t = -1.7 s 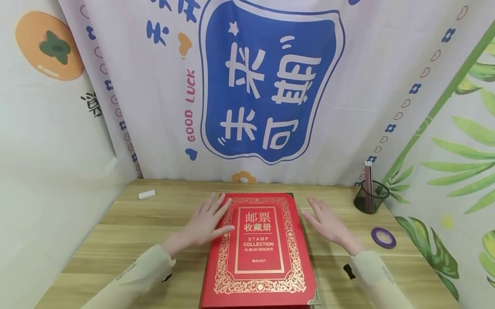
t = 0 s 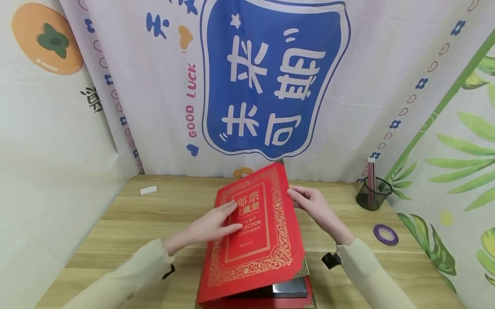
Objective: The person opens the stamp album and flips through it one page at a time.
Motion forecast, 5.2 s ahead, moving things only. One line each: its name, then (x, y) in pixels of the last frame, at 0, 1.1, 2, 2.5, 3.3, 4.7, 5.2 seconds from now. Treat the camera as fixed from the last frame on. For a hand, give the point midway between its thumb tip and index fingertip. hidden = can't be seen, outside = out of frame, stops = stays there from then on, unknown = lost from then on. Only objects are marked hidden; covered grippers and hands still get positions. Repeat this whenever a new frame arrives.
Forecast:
red stamp album binder: (254, 238) (244, 242) (225, 247) (210, 247) (209, 249) (223, 252) (226, 252)
left hand: (234, 215) (259, 187) (189, 173) (140, 180) (114, 209) (137, 237) (173, 235)
right hand: (278, 189) (259, 187) (288, 221) (285, 231) unknown

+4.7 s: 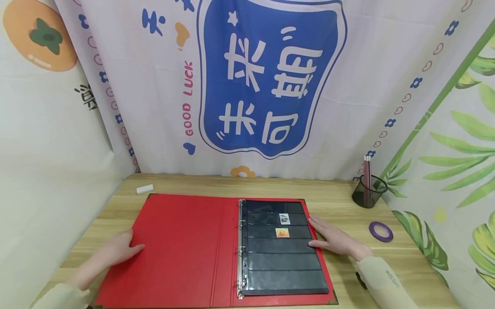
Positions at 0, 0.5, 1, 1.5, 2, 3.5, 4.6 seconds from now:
left hand: (134, 237) (169, 233) (200, 240) (204, 244) unknown

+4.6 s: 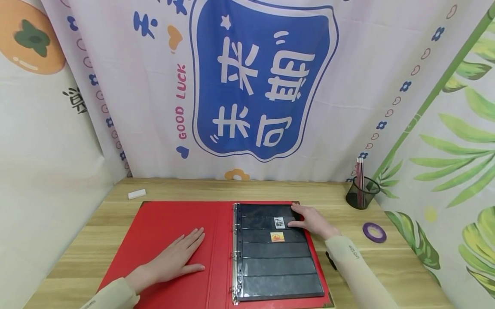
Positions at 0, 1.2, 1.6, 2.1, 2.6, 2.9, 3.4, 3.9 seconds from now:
black album page with white and orange stamps: (275, 249) (275, 248) (276, 247) (277, 246) (278, 239) (275, 235) (268, 230) (261, 227)
right hand: (282, 214) (288, 209) (293, 213) (296, 227) (291, 207) (285, 198) (270, 187) (258, 181)

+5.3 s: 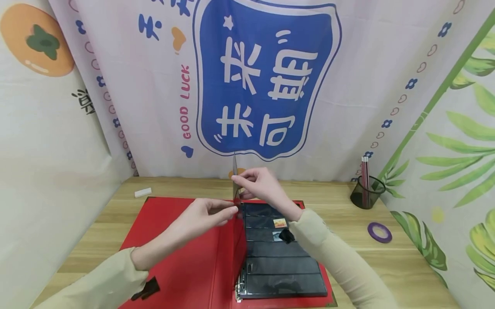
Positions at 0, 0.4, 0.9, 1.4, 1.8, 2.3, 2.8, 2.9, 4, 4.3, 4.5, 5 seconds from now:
black album page with white and orange stamps: (239, 227) (233, 228) (213, 229) (194, 234) (192, 242) (194, 246) stops
left hand: (229, 209) (226, 208) (201, 209) (166, 225) (152, 240) (155, 251) (160, 244) (163, 241) (183, 239) stops
right hand: (227, 182) (223, 183) (240, 189) (269, 206) (283, 214) (287, 218) (287, 216) (287, 216) (286, 218) (287, 217) (290, 211) (299, 222)

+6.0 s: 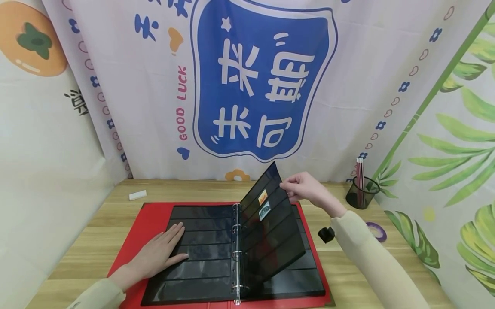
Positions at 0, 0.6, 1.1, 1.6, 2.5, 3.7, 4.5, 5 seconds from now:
black album page with orange and teal stamps: (268, 232) (261, 227) (252, 226) (240, 227) (216, 231) (193, 249) (197, 253) (197, 253)
left hand: (181, 242) (180, 241) (187, 230) (219, 206) (210, 206) (149, 250) (155, 253) (174, 244)
right hand: (280, 189) (261, 182) (244, 180) (228, 181) (230, 183) (282, 214) stops

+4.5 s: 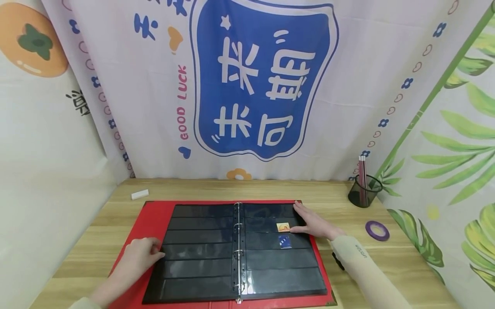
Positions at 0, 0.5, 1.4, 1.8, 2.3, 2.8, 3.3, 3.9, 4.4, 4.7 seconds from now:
black album page with yellow and dark blue stamps: (278, 249) (278, 249) (278, 249) (278, 249) (278, 250) (279, 246) (275, 244) (268, 239) (255, 238) (250, 234)
left hand: (157, 252) (176, 243) stops
right hand: (285, 216) (284, 217) (284, 216) (284, 217) (284, 217) (293, 209) (300, 218) (291, 197) (266, 182) (255, 180)

